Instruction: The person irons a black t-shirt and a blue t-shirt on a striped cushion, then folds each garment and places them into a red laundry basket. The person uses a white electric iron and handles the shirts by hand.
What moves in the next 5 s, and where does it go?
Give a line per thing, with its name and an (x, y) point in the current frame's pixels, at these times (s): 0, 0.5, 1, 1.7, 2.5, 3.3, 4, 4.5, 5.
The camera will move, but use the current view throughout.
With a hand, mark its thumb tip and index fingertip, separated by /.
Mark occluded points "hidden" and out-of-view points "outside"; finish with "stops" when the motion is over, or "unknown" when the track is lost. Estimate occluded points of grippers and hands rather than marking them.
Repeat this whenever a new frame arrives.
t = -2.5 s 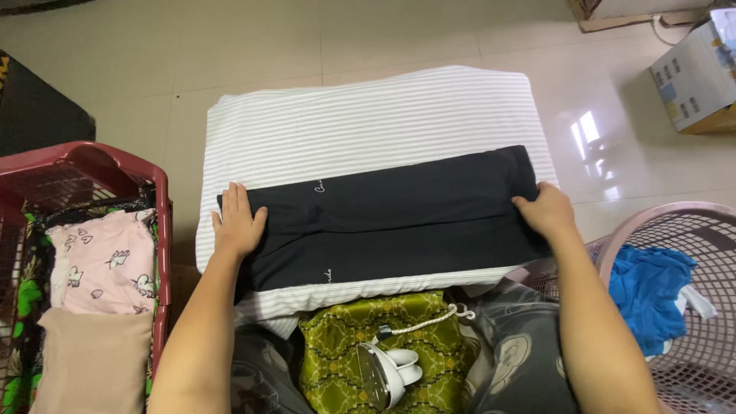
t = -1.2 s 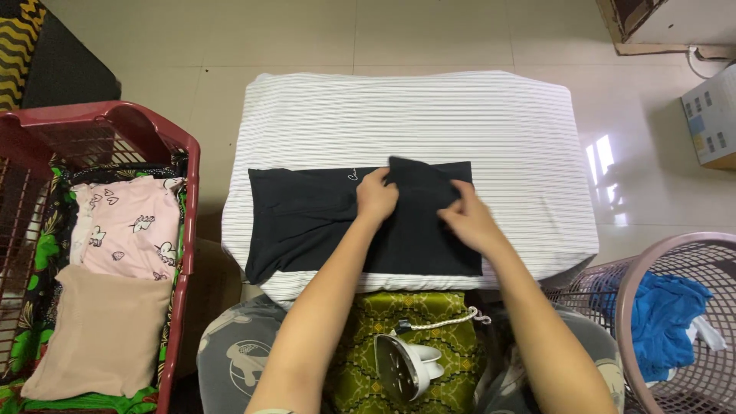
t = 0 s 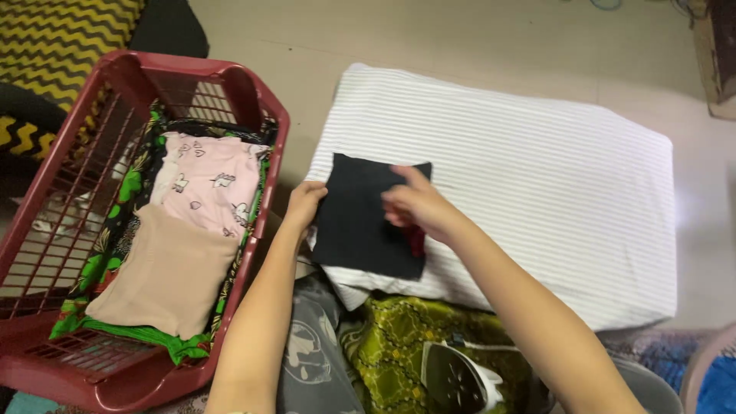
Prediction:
black t-shirt with red rose: (368, 219) (364, 206) (466, 181) (494, 212) (496, 213) (459, 218) (121, 237) (168, 266) (185, 293)
left hand: (329, 190)/(327, 183) (322, 176)/(310, 171) (409, 131)/(440, 129) (429, 207)/(424, 208) (438, 161)/(432, 166) (414, 202)/(420, 193) (106, 282)/(100, 260) (167, 303)/(170, 305) (150, 257)/(144, 253)
right hand: (388, 197)/(393, 170) (406, 202)/(419, 199) (476, 196)/(458, 167) (543, 241)/(548, 232) (564, 176)/(570, 174) (497, 202)/(488, 199) (152, 186)/(145, 179) (189, 225)/(189, 209) (302, 168)/(302, 154)

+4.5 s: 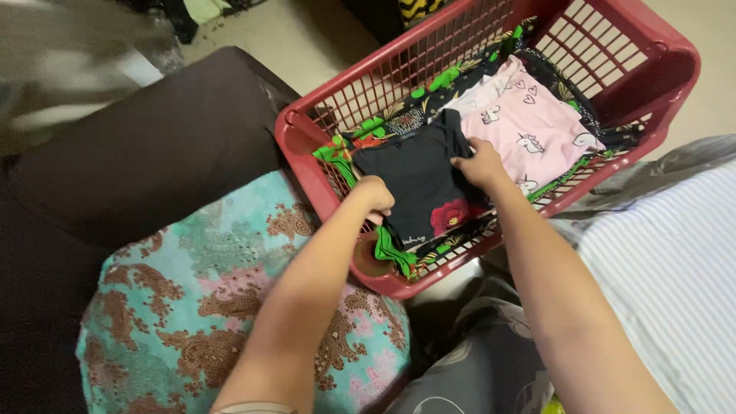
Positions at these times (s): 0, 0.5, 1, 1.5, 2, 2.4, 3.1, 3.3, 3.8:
black t-shirt with red rose: (420, 184) (422, 218) stops
left hand: (387, 207)/(386, 209) (441, 180)/(434, 169) outside outside outside outside unknown
right hand: (454, 163)/(462, 148) (657, 234)/(661, 216) outside outside outside outside unknown

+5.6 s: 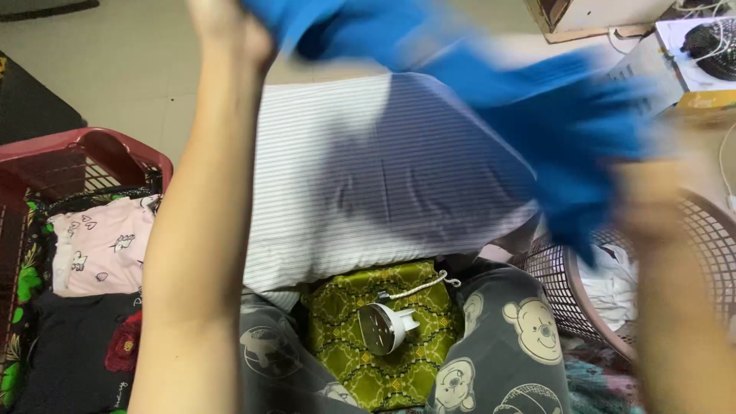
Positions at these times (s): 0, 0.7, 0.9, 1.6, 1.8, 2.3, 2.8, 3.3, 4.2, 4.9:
blue t-shirt with monkey print: (506, 98) (360, 176) (357, 179) (379, 187) (373, 201) (373, 212) (368, 209) (378, 204) stops
left hand: outside (250, 195)/(221, 189) (263, 211)/(243, 217) (257, 225)/(244, 205) (252, 237)/(229, 218) (236, 174)/(215, 186) (224, 118)/(222, 115) (261, 135)/(240, 143) (239, 196)/(230, 201) (253, 235)/(238, 228)
right hand: (585, 116)/(588, 102) (431, 201)/(440, 183) (485, 192)/(506, 180) (537, 239)/(540, 226) (515, 230)/(519, 224) (450, 130)/(466, 114) (462, 91)/(474, 86) (485, 126)/(503, 129) (510, 200)/(525, 189) (415, 330)/(407, 316)

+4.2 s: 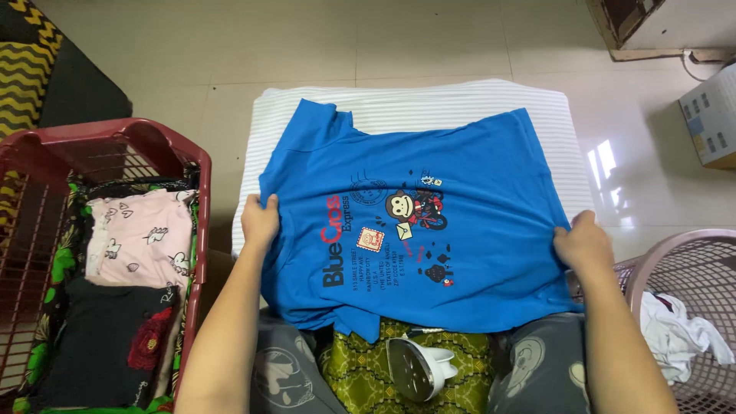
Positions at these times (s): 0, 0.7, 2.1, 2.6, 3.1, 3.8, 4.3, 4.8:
blue t-shirt with monkey print: (414, 219) (413, 217) (403, 224) (400, 226) (404, 224) (403, 225) (404, 225) (406, 214)
white electric iron: (419, 368) (431, 357) (462, 172) (486, 167) (492, 162) (519, 146) (492, 162) (481, 163)
left hand: (275, 197)/(264, 200) (285, 239)/(270, 230) (288, 160)/(266, 164) (269, 154)/(270, 157) (271, 154)/(272, 158) (272, 154)/(272, 157) (272, 155)/(272, 160) (416, 317)/(428, 279)
right hand: (560, 232)/(577, 221) (453, 366)/(444, 348) (457, 138)/(457, 153) (478, 133)/(485, 147) (487, 129)/(488, 144) (514, 113)/(518, 127) (482, 132)/(488, 147) (461, 142)/(473, 147)

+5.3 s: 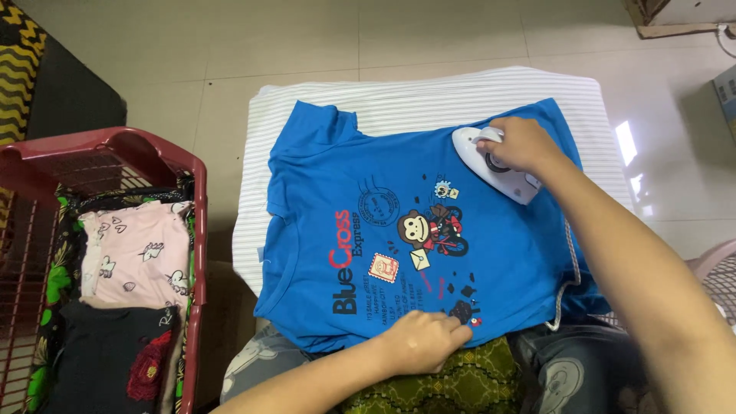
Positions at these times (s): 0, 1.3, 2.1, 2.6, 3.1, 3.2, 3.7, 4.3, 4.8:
white electric iron: (497, 164) (394, 174) (348, 188) (297, 198) (325, 187) (346, 176) (371, 184) (428, 179) (511, 171)
left hand: (448, 353)/(455, 336) (271, 164)/(273, 171) (260, 181)/(260, 188) (260, 182)/(262, 187) (257, 183)/(258, 189) stops
right hand: (479, 146)/(491, 142) (373, 167)/(386, 161) (325, 182)/(337, 174) (277, 191)/(290, 182) (307, 178)/(319, 171) (322, 170)/(335, 162) (353, 169)/(368, 162) (406, 168)/(426, 163) (497, 150)/(521, 147)

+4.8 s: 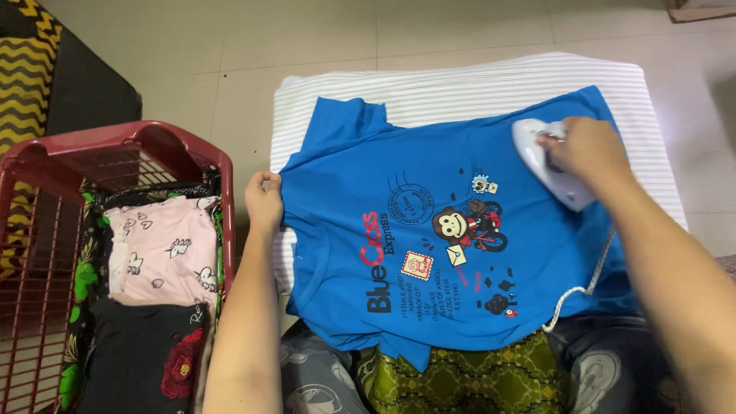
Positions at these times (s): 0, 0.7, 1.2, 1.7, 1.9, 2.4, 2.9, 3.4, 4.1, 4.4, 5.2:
blue t-shirt with monkey print: (460, 228) (451, 228) (447, 224) (447, 224) (447, 224) (450, 227) (447, 226) (443, 227) (448, 224) (452, 224) (455, 224)
white electric iron: (554, 163) (641, 170) (682, 186) (532, 218) (537, 214) (549, 229) (604, 202) (491, 229) (617, 181) (483, 228) (445, 276)
left hand: (277, 176)/(279, 181) (417, 219)/(411, 191) (591, 304)/(602, 286) (474, 251)/(479, 242) (346, 210)/(334, 195) (297, 197)/(282, 198) (285, 188)/(280, 189) (285, 188)/(280, 187) (289, 189)/(281, 191) (301, 212)/(295, 219) (328, 225)/(309, 221)
right hand: (540, 140)/(565, 138) (644, 140)/(645, 149) (686, 157)/(689, 165) (526, 192)/(526, 195) (527, 186)/(535, 187) (540, 200)/(537, 205) (600, 168)/(599, 178) (479, 205)/(479, 207) (611, 149)/(624, 151) (470, 214)/(473, 205) (415, 266)/(426, 252)

